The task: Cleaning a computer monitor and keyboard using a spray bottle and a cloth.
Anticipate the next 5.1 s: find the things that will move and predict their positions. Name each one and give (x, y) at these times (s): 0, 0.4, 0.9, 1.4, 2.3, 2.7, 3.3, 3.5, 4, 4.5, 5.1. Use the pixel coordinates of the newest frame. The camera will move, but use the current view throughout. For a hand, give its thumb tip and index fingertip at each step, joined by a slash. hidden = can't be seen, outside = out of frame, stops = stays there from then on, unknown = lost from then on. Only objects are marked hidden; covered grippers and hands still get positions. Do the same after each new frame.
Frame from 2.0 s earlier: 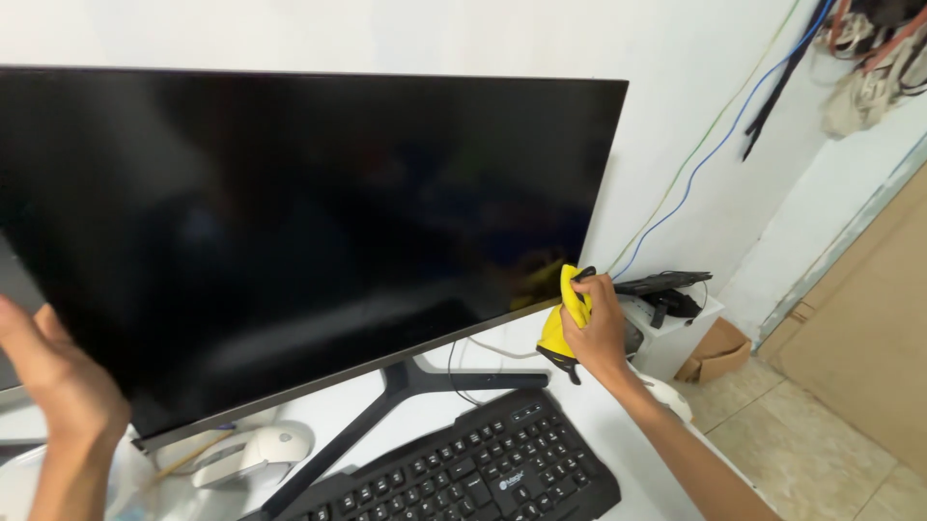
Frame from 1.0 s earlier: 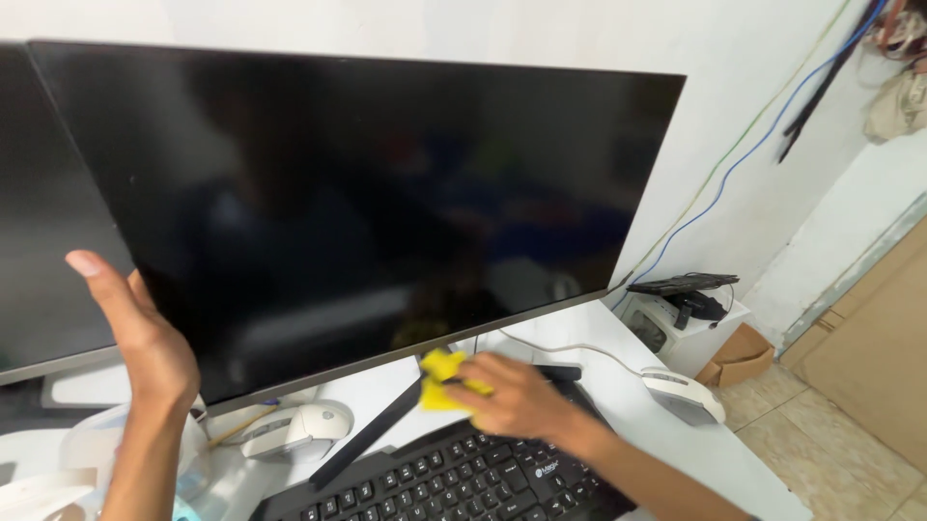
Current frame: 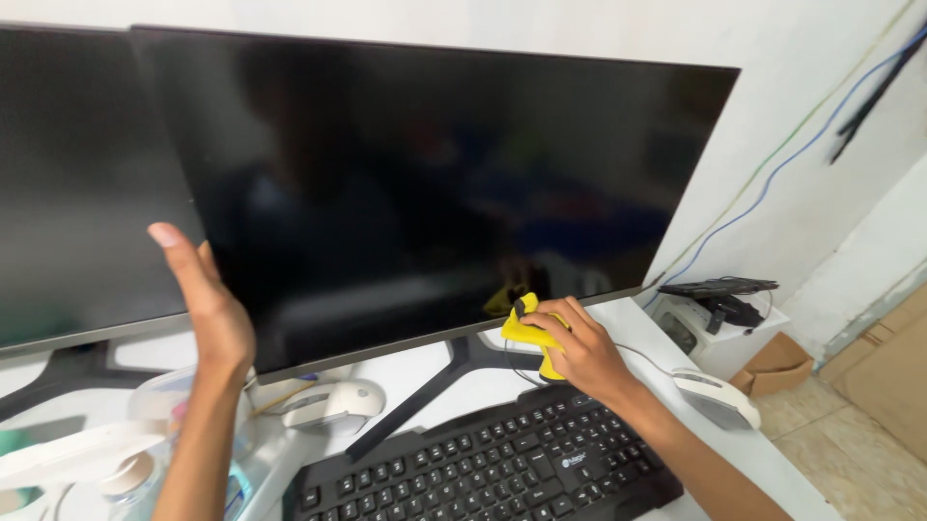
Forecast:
yellow cleaning cloth: (532, 330) (383, 364) (322, 460) (470, 481) outside (447, 473) (490, 413) (473, 454) (549, 263) (471, 111) (178, 269)
left hand: (161, 245)/(210, 206) (157, 248)/(231, 214) (157, 233)/(207, 209) outside/(558, 484) outside/(296, 439) outside/(435, 454) (448, 491)/(421, 432) (481, 436)/(458, 381) (436, 300)/(406, 255) (165, 246)/(242, 219) (98, 279)/(178, 212)
right hand: (551, 342)/(523, 321) (411, 365)/(384, 349) (320, 440)/(295, 408) (477, 424)/(450, 384) (443, 481)/(409, 476) (478, 451)/(442, 440) (523, 402)/(487, 374) (494, 447)/(485, 366) (561, 263)/(545, 235) (458, 98)/(482, 42) (194, 276)/(141, 216)

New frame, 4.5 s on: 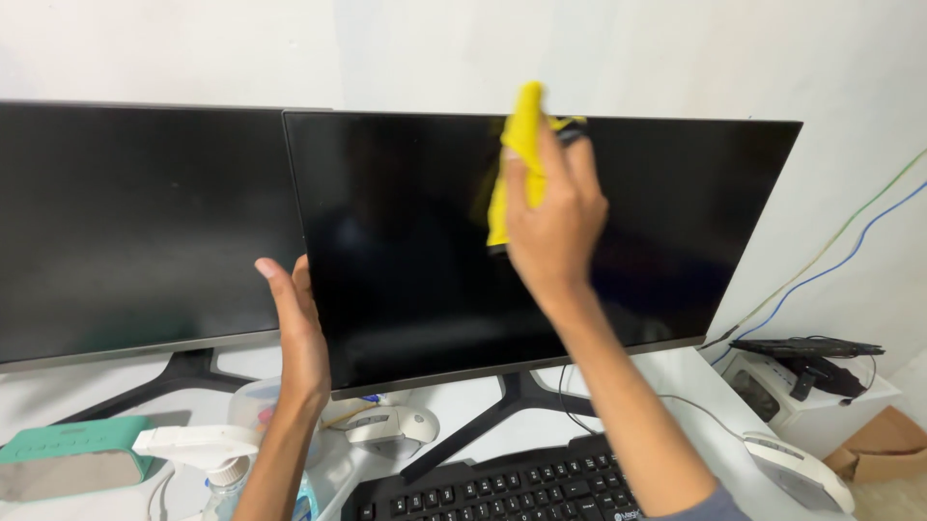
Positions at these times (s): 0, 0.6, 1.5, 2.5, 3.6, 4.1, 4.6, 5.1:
yellow cleaning cloth: (521, 166) (274, 292) (262, 136) (432, 181) (389, 425) (548, 315) (325, 366) (461, 183)
left hand: (265, 271)/(322, 249) (216, 296)/(275, 242) (220, 304)/(322, 270) (210, 301)/(323, 248) (218, 345)/(314, 321) (263, 351)/(349, 335) (253, 367)/(330, 337) (251, 388)/(339, 351)
right hand: (511, 155)/(534, 109) (285, 298)/(252, 248) (256, 149)/(260, 86) (432, 193)/(440, 146) (408, 412)/(375, 395) (544, 321)/(555, 291) (346, 379)/(326, 353) (459, 200)/(446, 153)

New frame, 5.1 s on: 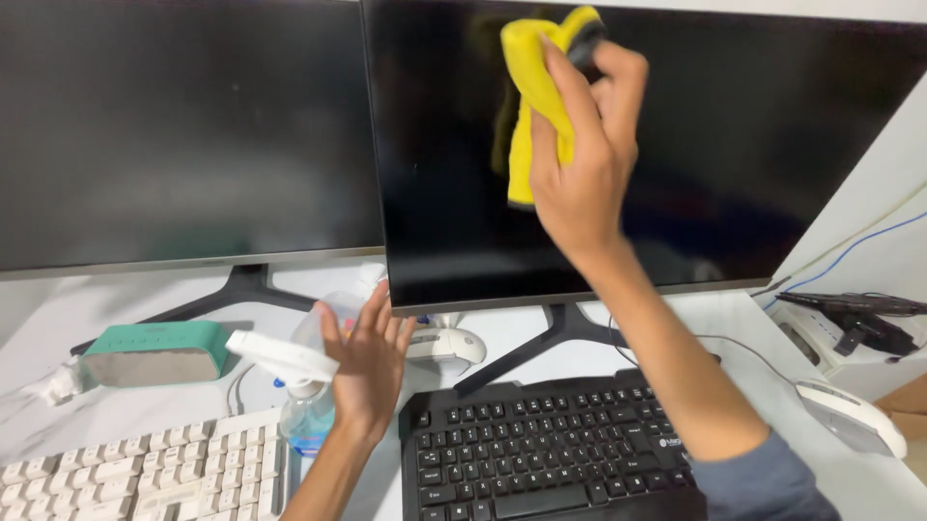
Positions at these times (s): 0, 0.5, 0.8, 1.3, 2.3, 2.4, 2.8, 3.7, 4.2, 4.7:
yellow cleaning cloth: (542, 101) (348, 238) (380, 334) (467, 206) (607, 392) (608, 418) (676, 396) (403, 278) (569, 248) (763, 254)
left hand: (317, 310)/(392, 283) (313, 327)/(398, 302) (314, 328)/(389, 300) (312, 331)/(394, 308) (579, 454)/(560, 387) (667, 470)/(667, 386) (437, 221)/(444, 210) (324, 203)/(340, 184) (335, 207)/(380, 198) (362, 200)/(391, 192)
right hand: (535, 123)/(532, 64) (384, 259)/(343, 221) (401, 341)/(372, 318) (483, 219)/(474, 185) (621, 365)/(581, 342) (624, 413)/(590, 381) (691, 361)/(616, 332) (422, 298)/(403, 266) (559, 256)/(581, 214) (750, 255)/(790, 226)

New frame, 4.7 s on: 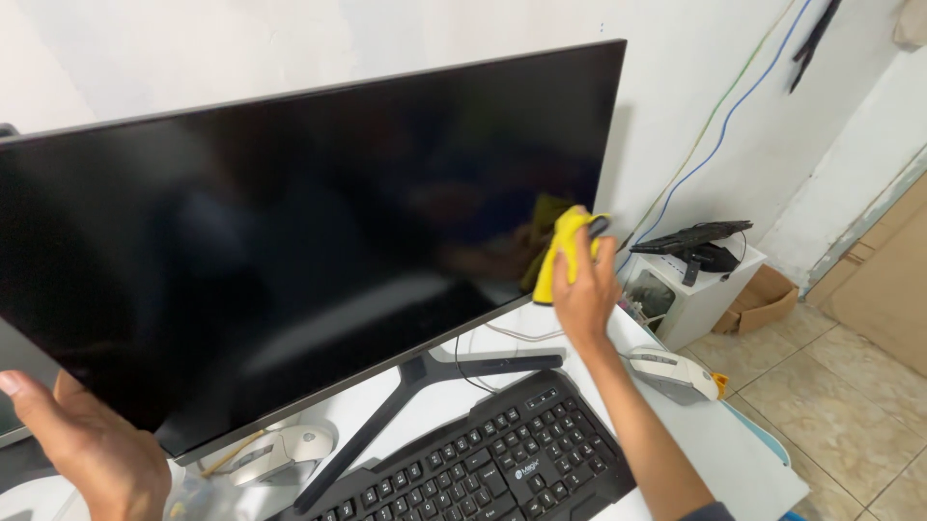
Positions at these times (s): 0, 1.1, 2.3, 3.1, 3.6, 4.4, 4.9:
yellow cleaning cloth: (566, 253) (560, 275) (588, 279) (585, 270) (584, 267) (600, 289) (588, 289)
black monitor with V-shaped stand: (333, 239) (333, 239) (351, 225) (335, 232) (324, 234) (374, 234) (387, 225)
left hand: (13, 391)/(119, 327) (68, 387)/(113, 355) (100, 354)/(149, 406) (92, 347)/(150, 394) (87, 343)/(145, 393) (138, 332)/(187, 367) (158, 327)/(192, 361)
right hand: (558, 255)/(578, 222) (564, 287)/(554, 260) (596, 244)/(589, 232) (588, 229)/(574, 223) (585, 226)/(574, 225) (607, 260)/(598, 244) (599, 260)/(596, 243)

